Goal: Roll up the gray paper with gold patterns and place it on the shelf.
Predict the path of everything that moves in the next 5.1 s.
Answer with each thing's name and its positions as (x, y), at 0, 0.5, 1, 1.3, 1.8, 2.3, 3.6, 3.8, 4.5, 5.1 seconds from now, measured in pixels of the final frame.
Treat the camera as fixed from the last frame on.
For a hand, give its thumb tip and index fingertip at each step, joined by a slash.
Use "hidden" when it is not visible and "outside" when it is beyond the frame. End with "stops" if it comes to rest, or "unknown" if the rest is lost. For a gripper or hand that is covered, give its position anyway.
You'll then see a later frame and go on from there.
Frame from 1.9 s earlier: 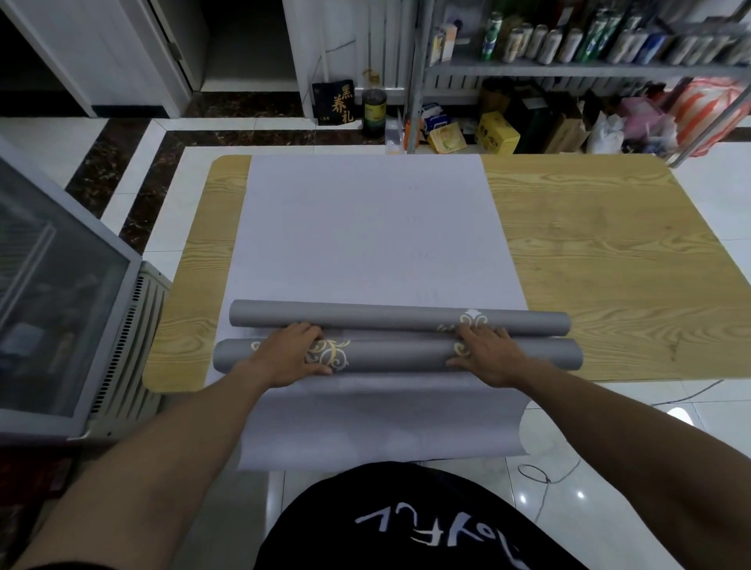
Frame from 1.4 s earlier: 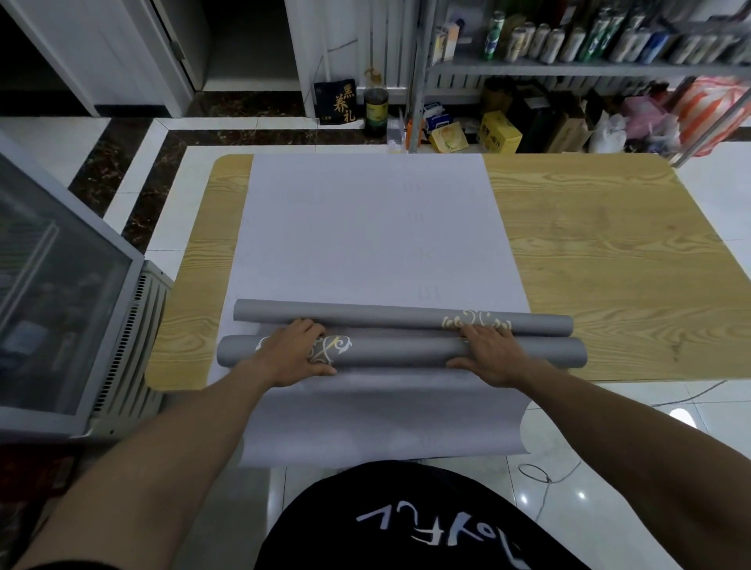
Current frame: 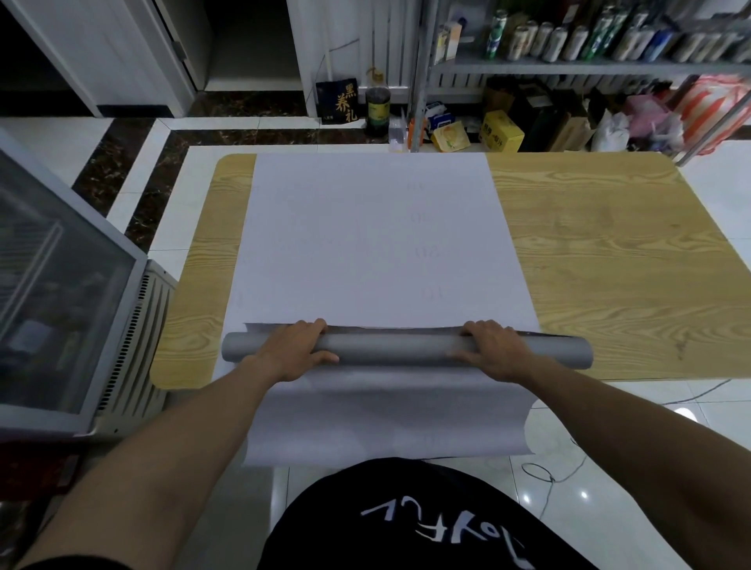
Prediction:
gray paper with gold patterns: (405, 348) (406, 349) (404, 354) (411, 351) (517, 325) outside outside outside outside outside
left hand: (337, 353)/(322, 335) (339, 339)/(329, 324) (362, 353)/(348, 335) (369, 349)/(357, 329) (460, 301)/(454, 275) (740, 364)/(730, 310) outside outside outside outside
right hand: (447, 354)/(464, 335) (451, 359)/(460, 333) (432, 361)/(444, 337) (436, 361)/(451, 336) (546, 359)/(578, 334) outside outside outside outside outside

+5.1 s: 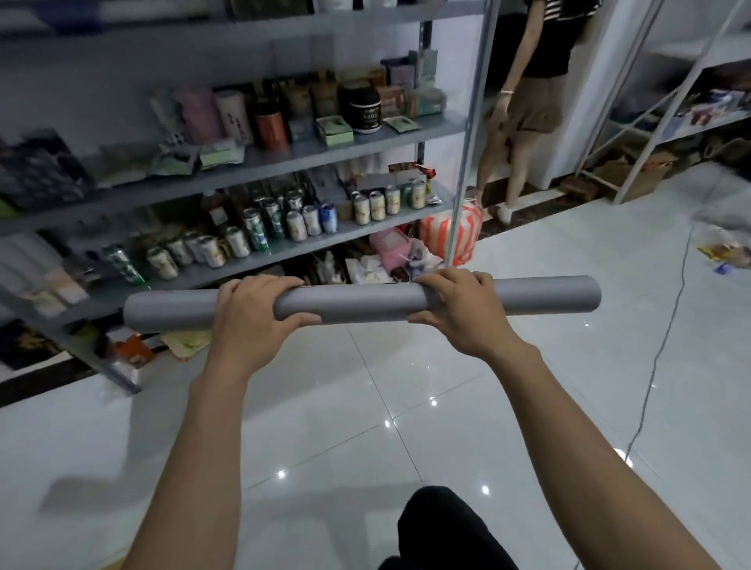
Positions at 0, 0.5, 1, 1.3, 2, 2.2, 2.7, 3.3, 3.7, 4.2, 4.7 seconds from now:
gray paper with gold patterns: (364, 303) (301, 198) (210, 142) (141, 86) outside (78, 1) (68, 2) outside outside stops
left hand: (319, 310)/(300, 281) (263, 210)/(248, 195) (172, 155)/(154, 145) (105, 100)/(85, 87) (32, 4)/outside (37, 16)/(24, 2) (34, 17)/(22, 3) (23, 0)/outside outside outside outside
right hand: (410, 311)/(416, 277) (333, 205)/(334, 184) (237, 153)/(238, 134) (175, 103)/(177, 82) (95, 4)/outside (97, 15)/outside (89, 15)/outside (71, 4)/outside outside (58, 9)/outside (82, 73)/(96, 57)

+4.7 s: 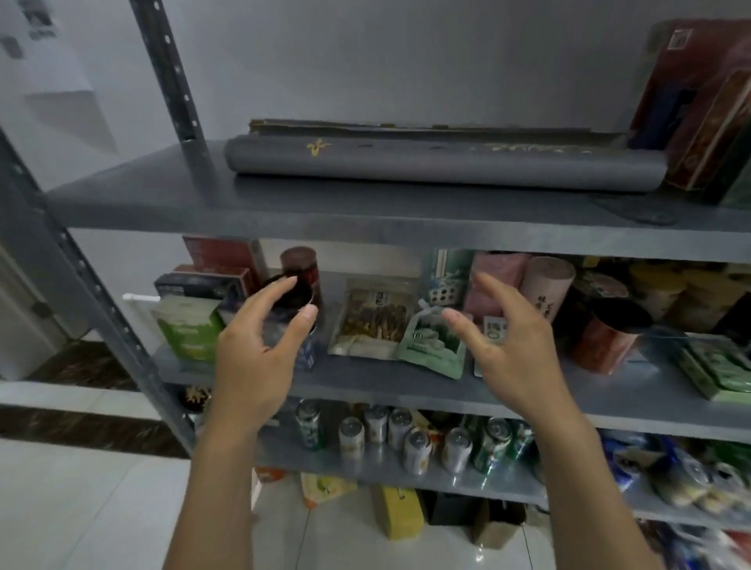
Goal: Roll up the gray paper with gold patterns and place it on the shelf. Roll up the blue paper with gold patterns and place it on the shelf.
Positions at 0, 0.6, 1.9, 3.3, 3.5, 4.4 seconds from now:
left hand: (310, 305)/(299, 273) outside unknown
right hand: (447, 311)/(471, 266) outside/(359, 540) unknown

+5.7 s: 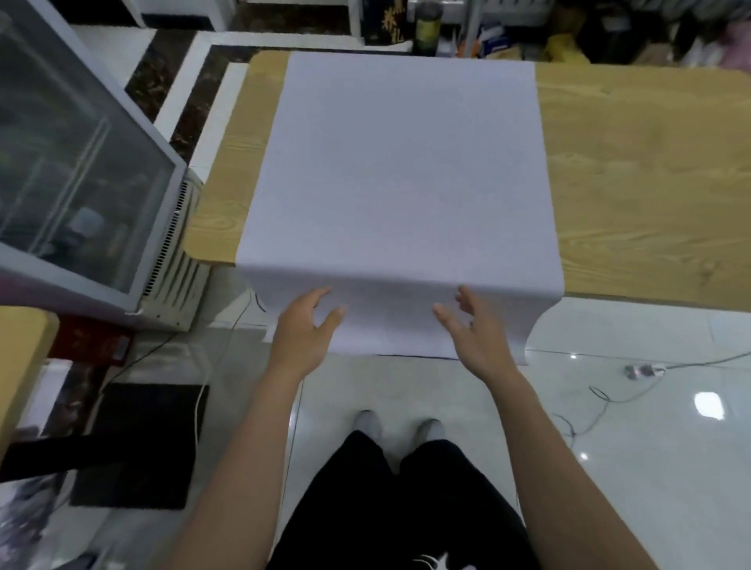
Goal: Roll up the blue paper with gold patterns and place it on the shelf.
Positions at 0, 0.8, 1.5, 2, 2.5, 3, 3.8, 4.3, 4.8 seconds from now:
blue paper with gold patterns and white back: (405, 188) (404, 217) (400, 228) (399, 222) (401, 218) stops
left hand: (340, 306)/(331, 286) (371, 344)/(368, 321) (373, 366)/(372, 340) (366, 359)/(363, 351) (371, 356)/(373, 328) (373, 339)/(378, 330) (369, 340)/(373, 323) (367, 337)/(364, 321) (368, 340)/(364, 318)
right hand: (436, 305)/(459, 284) (405, 356)/(409, 350) (416, 352)/(419, 358) (410, 367)/(421, 362) (415, 337)/(421, 351) (407, 333)/(419, 344) (406, 340)/(415, 333) (407, 327)/(429, 340) (413, 331)/(435, 340)

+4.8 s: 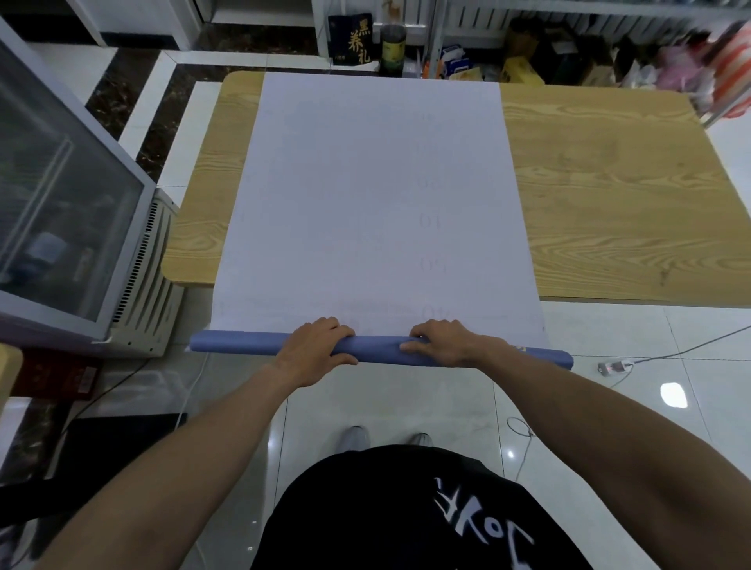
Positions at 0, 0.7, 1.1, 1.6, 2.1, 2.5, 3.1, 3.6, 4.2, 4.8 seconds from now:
left hand: (357, 354)/(351, 332) (356, 344)/(353, 333) (359, 362)/(356, 329) (354, 357)/(350, 330) (348, 349)/(345, 336) (350, 343)/(345, 327) (352, 341)/(349, 313) (349, 342)/(342, 321) (344, 339)/(339, 318) (342, 338)/(342, 312)
right hand: (401, 341)/(423, 349) (404, 351)/(421, 346) (408, 351)/(421, 352) (407, 353)/(413, 347) (403, 359)/(407, 336) (404, 354)/(411, 339) (409, 359)/(421, 338) (410, 347)/(418, 331) (410, 344)/(421, 325) (416, 335)/(426, 319)

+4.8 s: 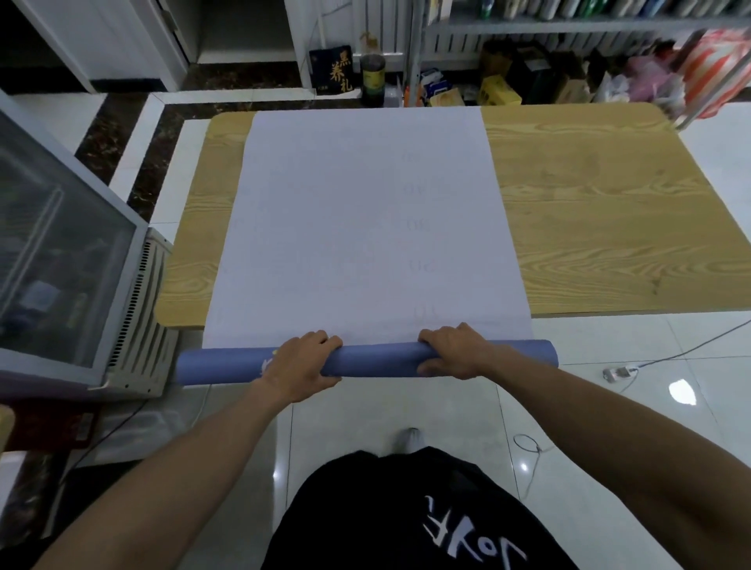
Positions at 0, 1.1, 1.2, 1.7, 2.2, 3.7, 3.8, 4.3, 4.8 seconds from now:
blue paper with gold patterns and white back: (368, 244) (370, 224) (370, 224) (370, 215) (371, 212) (371, 201) (371, 202) stops
left hand: (341, 373)/(339, 346) (345, 343)/(333, 322) (344, 336)/(331, 322) (341, 332)/(331, 304) (342, 304)/(331, 300) (338, 315)/(328, 299) (338, 311)/(329, 299) (343, 305)/(326, 298) (346, 313)/(328, 297)
right hand: (415, 364)/(424, 346) (420, 337)/(423, 318) (418, 338)/(423, 317) (419, 321)/(424, 299) (418, 306)/(428, 295) (419, 314)/(428, 295) (421, 325)/(431, 298) (422, 300)/(438, 299) (420, 306)/(434, 296)

